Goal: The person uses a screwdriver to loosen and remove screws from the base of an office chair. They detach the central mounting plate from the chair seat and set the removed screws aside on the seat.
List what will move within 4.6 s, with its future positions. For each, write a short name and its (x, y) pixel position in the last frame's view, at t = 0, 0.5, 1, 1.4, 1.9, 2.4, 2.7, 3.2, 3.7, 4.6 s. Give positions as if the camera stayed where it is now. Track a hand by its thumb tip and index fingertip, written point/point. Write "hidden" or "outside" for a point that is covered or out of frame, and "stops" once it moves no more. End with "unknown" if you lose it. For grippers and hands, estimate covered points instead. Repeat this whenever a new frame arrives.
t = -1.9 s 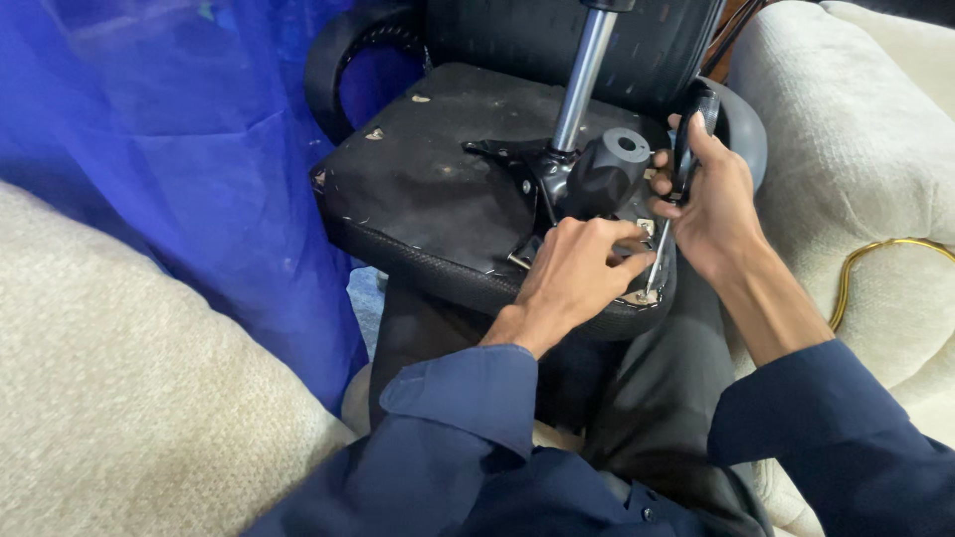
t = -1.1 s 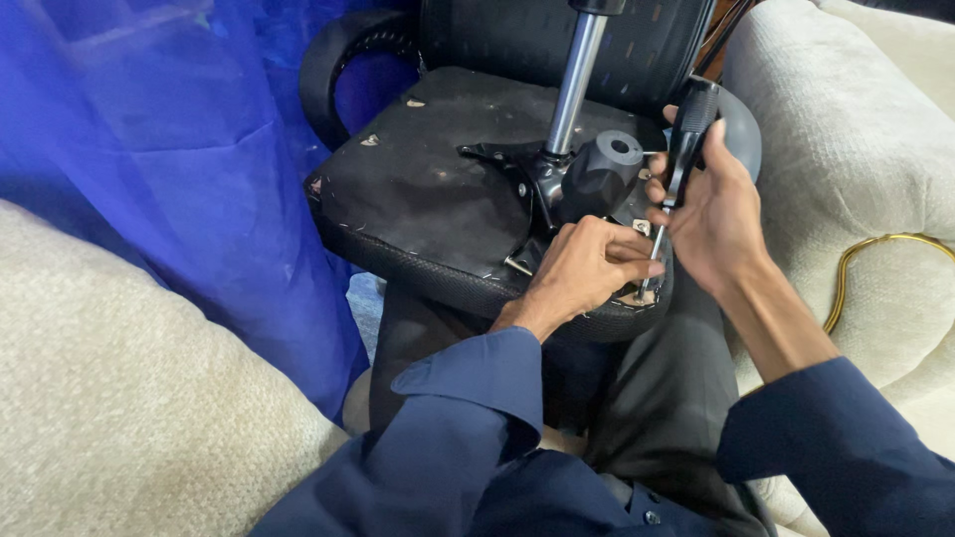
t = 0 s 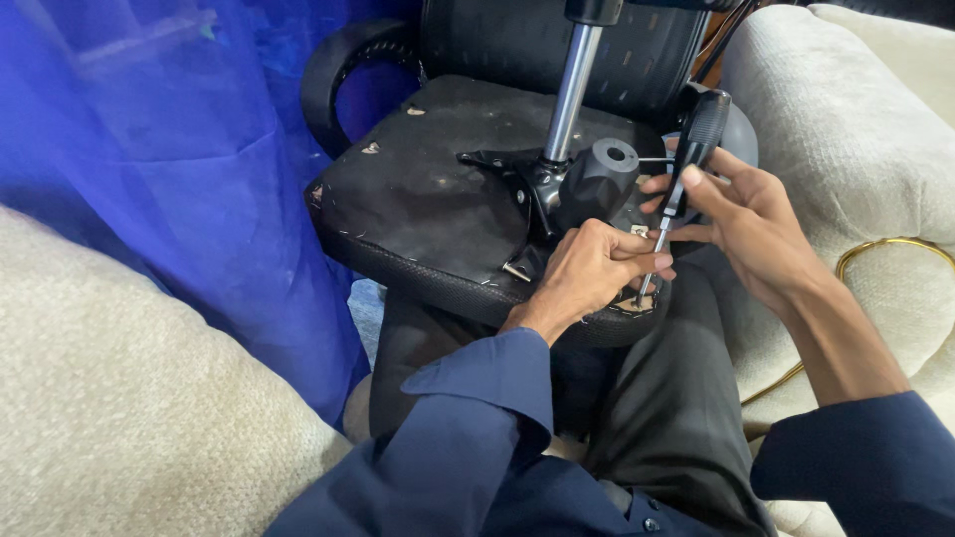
black-handled screwdriver: (680, 179) (693, 182) (690, 181) (688, 181) (676, 182) (686, 186) (690, 186) (688, 185) (694, 183) (703, 192)
left hand: (671, 262)/(667, 259) (675, 266)/(663, 248) (675, 274)/(651, 261) (685, 273)/(652, 257) (669, 253)/(668, 248) (675, 260)/(663, 257) (677, 253)/(675, 246) (676, 246)/(677, 241) (688, 254)/(668, 247) (699, 269)/(667, 268)
right hand: (690, 177)/(665, 166) (668, 199)/(689, 172) (677, 197)/(673, 164) (679, 189)/(682, 160) (697, 178)/(665, 170) (693, 184)/(675, 169) (706, 173)/(667, 169) (695, 174)/(667, 173) (685, 186)/(670, 168) (710, 195)/(691, 178)

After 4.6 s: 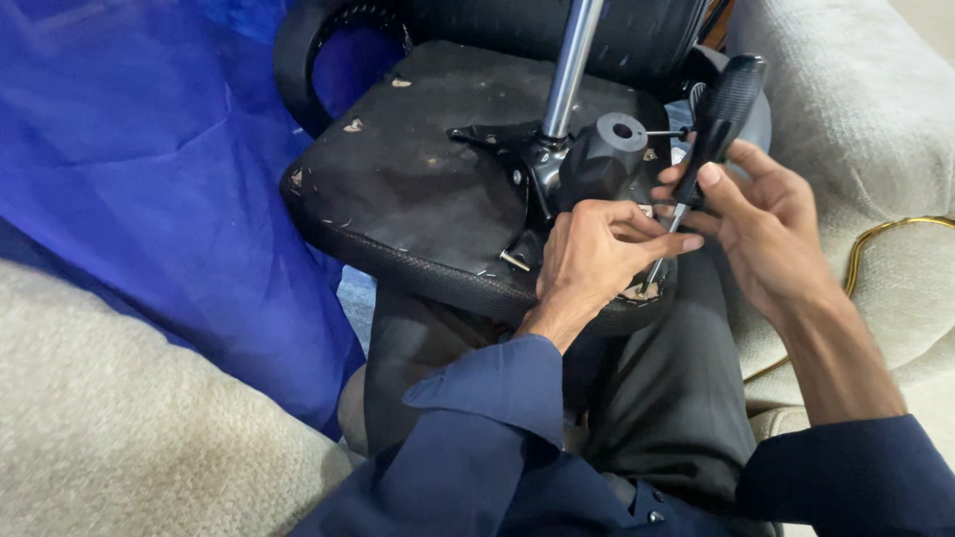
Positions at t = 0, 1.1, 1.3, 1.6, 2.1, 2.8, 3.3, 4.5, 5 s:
left hand: (694, 246)/(661, 244) (681, 227)/(672, 223) (678, 224)/(672, 222) (695, 236)/(668, 227) (675, 225)/(671, 223) (678, 225)/(675, 218) (689, 248)/(664, 235) (678, 225)/(673, 217) (698, 245)/(668, 238)
right hand: (707, 166)/(687, 147) (714, 150)/(669, 159) (711, 151)/(673, 154) (694, 159)/(673, 154) (720, 146)/(666, 147) (699, 156)/(671, 151) (689, 168)/(678, 149) (703, 153)/(678, 149) (682, 173)/(697, 140)

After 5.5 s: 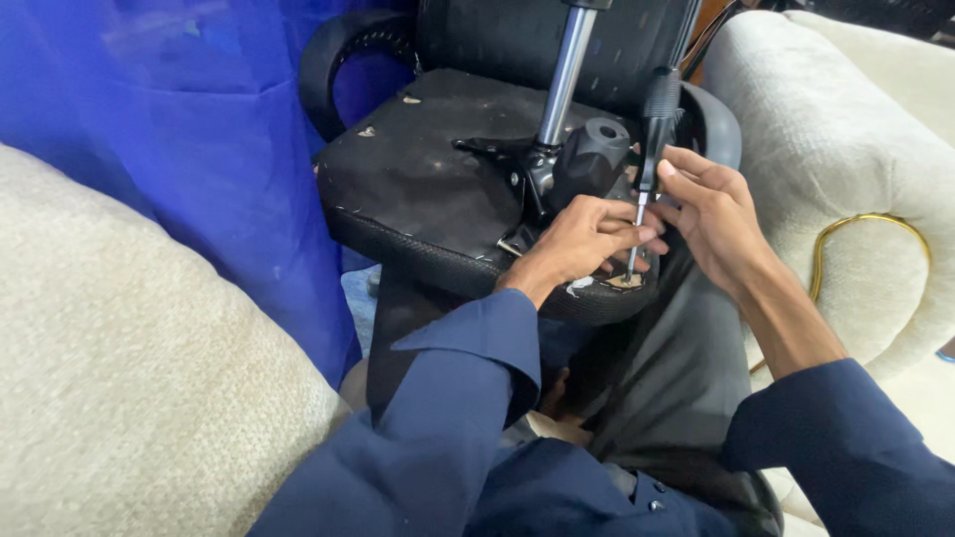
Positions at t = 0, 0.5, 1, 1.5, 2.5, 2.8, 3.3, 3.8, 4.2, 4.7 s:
black-handled screwdriver: (649, 166) (660, 162) (662, 164) (655, 165) (659, 168) (671, 166) (662, 169) (656, 167) stops
left hand: (655, 230)/(662, 226) (657, 231)/(646, 231) (664, 236)/(649, 230) (652, 227)/(659, 218) (657, 229)/(654, 220) (668, 237)/(647, 226) (650, 225)/(658, 217) (652, 232)/(633, 226) (649, 224)/(655, 215) (658, 234)/(638, 227)
right hand: (666, 162)/(638, 156) (652, 173)/(646, 155) (661, 162)/(644, 154) (656, 173)/(646, 151) (659, 163)/(646, 140) (657, 169)/(655, 150) stops

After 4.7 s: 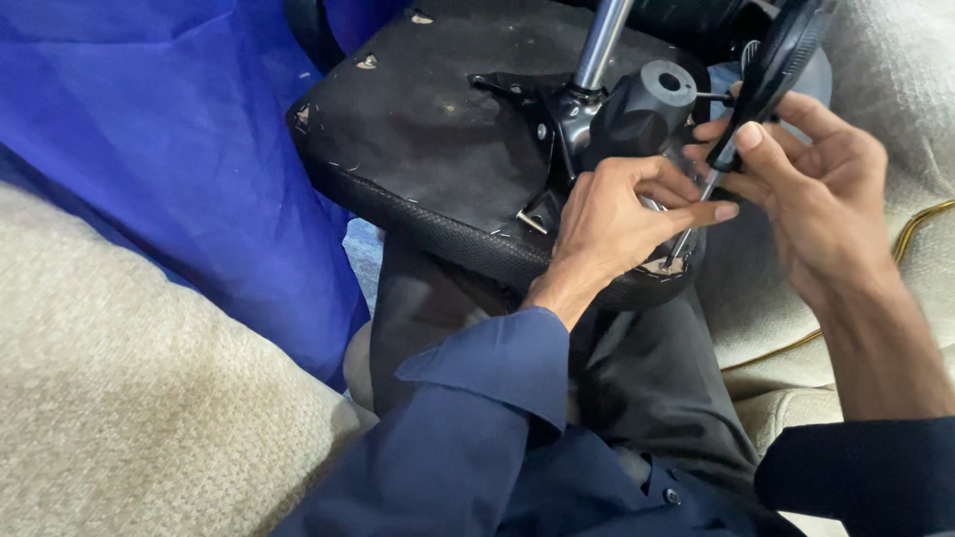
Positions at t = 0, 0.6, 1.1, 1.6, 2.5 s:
left hand: (727, 220)/(696, 205) (735, 230)/(698, 208) (726, 218)/(713, 207) (724, 202)/(721, 183) (734, 184)/(734, 168)
right hand: (743, 130)/(732, 105) (740, 130)/(731, 104) (771, 101)/(727, 97) (771, 127)/(753, 98) (757, 153)/(755, 102)

